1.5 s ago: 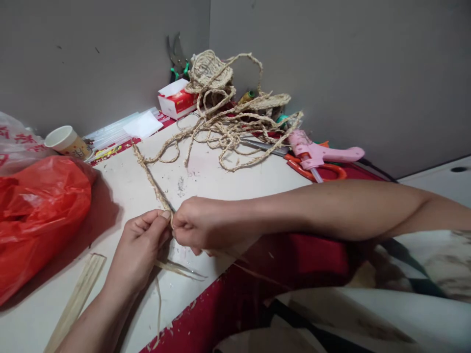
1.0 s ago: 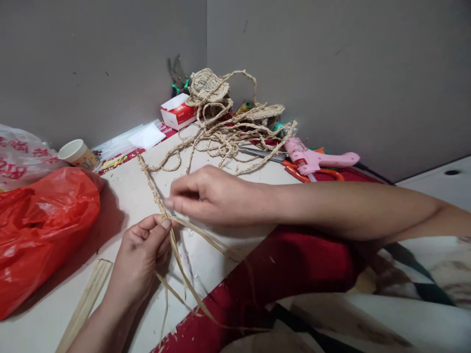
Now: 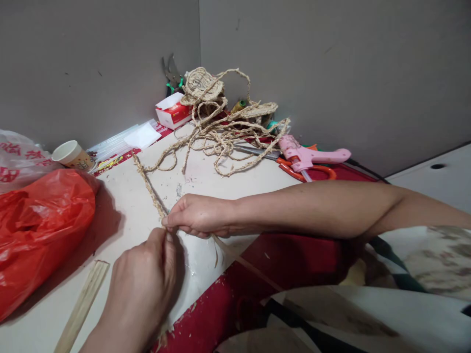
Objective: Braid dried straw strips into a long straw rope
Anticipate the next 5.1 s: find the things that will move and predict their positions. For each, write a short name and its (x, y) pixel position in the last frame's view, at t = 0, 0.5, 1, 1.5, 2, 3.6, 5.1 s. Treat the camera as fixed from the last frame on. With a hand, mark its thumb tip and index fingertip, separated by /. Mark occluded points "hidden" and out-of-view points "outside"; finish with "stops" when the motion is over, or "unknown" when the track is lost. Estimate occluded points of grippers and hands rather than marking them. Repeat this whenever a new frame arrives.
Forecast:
left hand: (173, 240)/(170, 248) (159, 225)/(153, 220) (168, 225)/(170, 232) (173, 223)/(171, 240) (172, 224)/(170, 239) (164, 249)/(163, 244) (178, 230)/(172, 248)
right hand: (165, 225)/(177, 232) (163, 225)/(164, 236) (175, 227)/(179, 237) (181, 228)/(188, 238) (186, 271)/(211, 270) (169, 238)/(169, 247) (193, 273)/(218, 268)

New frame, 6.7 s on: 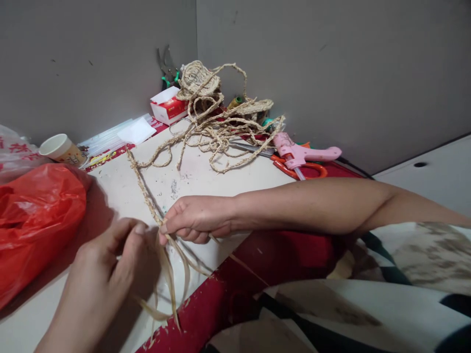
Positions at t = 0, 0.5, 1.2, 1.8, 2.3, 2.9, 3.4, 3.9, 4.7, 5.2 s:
wide dried straw strip: (74, 300) (74, 300) (74, 300) (74, 300) (74, 300) (54, 346) (66, 336) (149, 290) (144, 285) hidden
left hand: (158, 243)/(157, 242) (165, 229)/(169, 241) (167, 227)/(162, 251) (178, 232)/(177, 238) (171, 235)/(172, 251) (80, 300)/(69, 304) (103, 273)/(88, 269) (163, 245)/(156, 238) (122, 253)/(114, 246) unknown
right hand: (164, 235)/(166, 244) (169, 236)/(176, 244) (179, 250)/(191, 259) (158, 232)/(177, 237) (163, 230)/(184, 231) (162, 229)/(180, 232) (162, 229)/(177, 239) (158, 227)/(184, 220) (164, 228)/(168, 237) (168, 233)/(169, 244)

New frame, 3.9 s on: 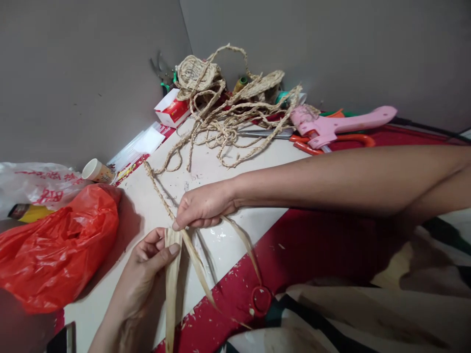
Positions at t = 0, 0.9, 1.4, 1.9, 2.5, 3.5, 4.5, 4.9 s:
braided straw rope: (162, 197) (162, 197) (164, 198) (164, 198) (161, 201) (159, 205) (157, 208) (159, 205)
wide dried straw strip: (171, 284) (171, 279) hidden hidden (110, 340) stops
left hand: (180, 246)/(175, 239) (145, 255)/(139, 250) unknown
right hand: (174, 230)/(195, 222) (180, 231)/(184, 238) (185, 234)/(188, 244) (183, 233)/(187, 245) (175, 236)/(181, 248) (172, 240)/(186, 247) (176, 241)/(176, 238) (184, 236)/(167, 211)

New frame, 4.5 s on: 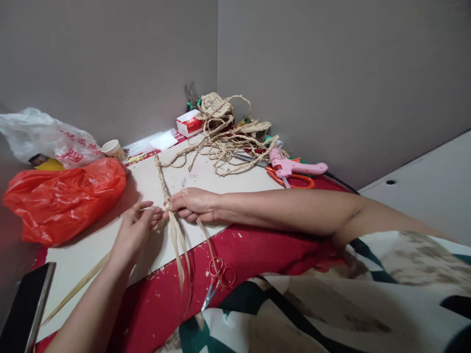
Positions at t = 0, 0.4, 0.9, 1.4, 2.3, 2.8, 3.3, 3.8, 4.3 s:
braided straw rope: (163, 183) (164, 183) (165, 182) (165, 184) (164, 183) (170, 184) stops
left hand: (157, 208)/(154, 205) (171, 208)/(174, 218) (176, 206)/(175, 219) (176, 207)/(172, 219) (181, 210)/(173, 217) (184, 210)/(181, 216) (182, 218)/(178, 228) (168, 205)/(168, 201) (183, 213)/(181, 216)
right hand: (169, 211)/(170, 208) (176, 210)/(166, 193) (177, 210)/(165, 185) (184, 203)/(186, 207) (170, 203)/(179, 209) (177, 209)/(189, 215) (179, 210)/(185, 215) (178, 210)/(181, 215) (186, 214)/(186, 221)

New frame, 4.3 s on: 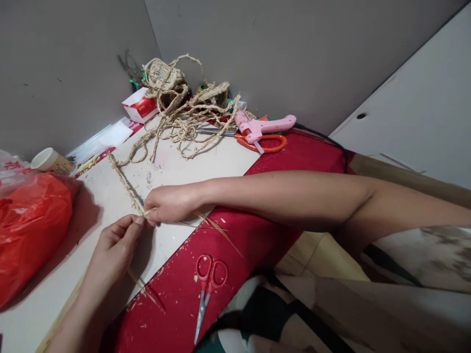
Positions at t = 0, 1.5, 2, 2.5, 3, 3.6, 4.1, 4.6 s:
left hand: (149, 221)/(152, 223) (150, 221)/(149, 223) (149, 231)/(147, 237) (144, 235)/(145, 241) unknown
right hand: (154, 220)/(157, 228) (135, 224)/(159, 228) (143, 220)/(150, 228) (141, 227)/(149, 227) (154, 225)/(157, 231) (163, 201)/(169, 208) (101, 229)/(95, 234) (57, 256)/(54, 262)

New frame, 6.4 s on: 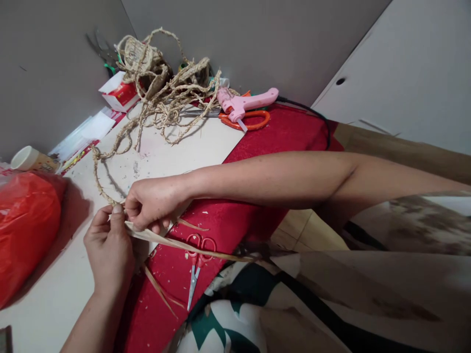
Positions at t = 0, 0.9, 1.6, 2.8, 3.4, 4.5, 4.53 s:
braided straw rope: (99, 185) (96, 183) (96, 186) (101, 185) (107, 179) stops
wide dried straw strip: (180, 245) (185, 231) (184, 247) (187, 254) (192, 256) (188, 261) (188, 262)
right hand: (141, 228)/(141, 226) (139, 222)/(144, 224) (134, 229)/(137, 230) (132, 232)/(145, 237) (130, 229)/(139, 233) (130, 233)/(141, 241) (130, 232)/(140, 239)

